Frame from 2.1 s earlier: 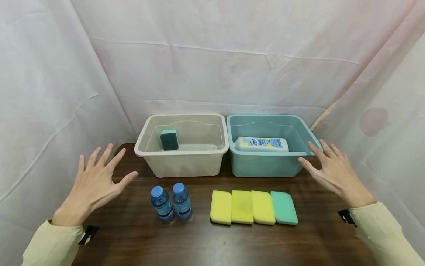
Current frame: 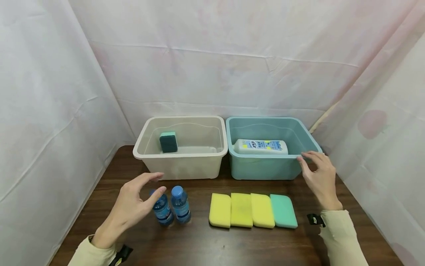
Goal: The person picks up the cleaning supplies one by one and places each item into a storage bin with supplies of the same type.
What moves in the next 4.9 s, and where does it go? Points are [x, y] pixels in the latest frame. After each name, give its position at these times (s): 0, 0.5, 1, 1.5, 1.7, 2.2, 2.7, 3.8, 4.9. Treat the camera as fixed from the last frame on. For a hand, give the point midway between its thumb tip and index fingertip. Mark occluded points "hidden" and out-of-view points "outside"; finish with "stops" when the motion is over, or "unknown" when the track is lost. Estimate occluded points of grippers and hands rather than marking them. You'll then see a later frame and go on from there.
small blue-capped bottle: [181, 205] [181, 205] [181, 205] [181, 205] [182, 206] [183, 205] [187, 205] [202, 188] [208, 181]
left hand: [161, 182] [174, 190] [179, 193] [179, 193] [181, 193] [182, 193] [185, 191] [200, 173] [209, 163]

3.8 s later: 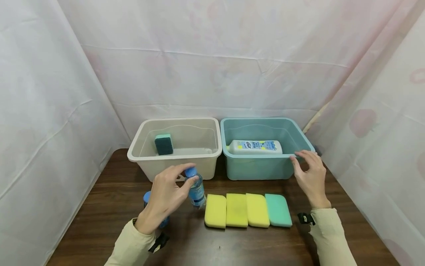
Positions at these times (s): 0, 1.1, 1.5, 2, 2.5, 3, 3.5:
small blue-capped bottle: [196, 188] [202, 181] [207, 177] [213, 171] [219, 164] [222, 160] [224, 157]
left hand: [194, 173] [203, 163] [207, 159] [213, 154] [219, 148] [224, 143] [226, 140]

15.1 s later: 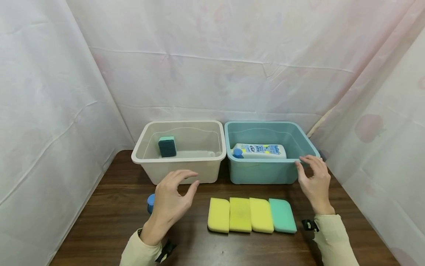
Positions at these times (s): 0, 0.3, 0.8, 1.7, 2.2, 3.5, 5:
small blue-capped bottle: [152, 205] [152, 205] [152, 205] [161, 213] [161, 213] [162, 202] [180, 191]
left hand: [196, 180] [186, 182] [175, 187] [157, 199] [156, 203] [155, 193] [176, 182]

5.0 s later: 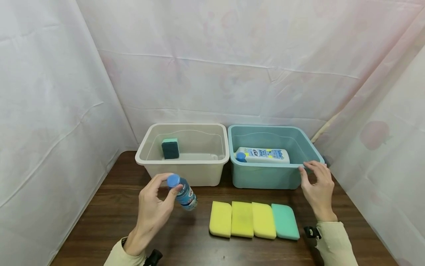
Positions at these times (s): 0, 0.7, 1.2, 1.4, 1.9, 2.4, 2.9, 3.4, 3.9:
small blue-capped bottle: [183, 194] [194, 188] [201, 183] [204, 181] [209, 175] [216, 170] [221, 165] [225, 159] [230, 155]
left hand: [178, 184] [188, 178] [195, 172] [199, 171] [204, 165] [212, 160] [216, 154] [219, 147] [225, 143]

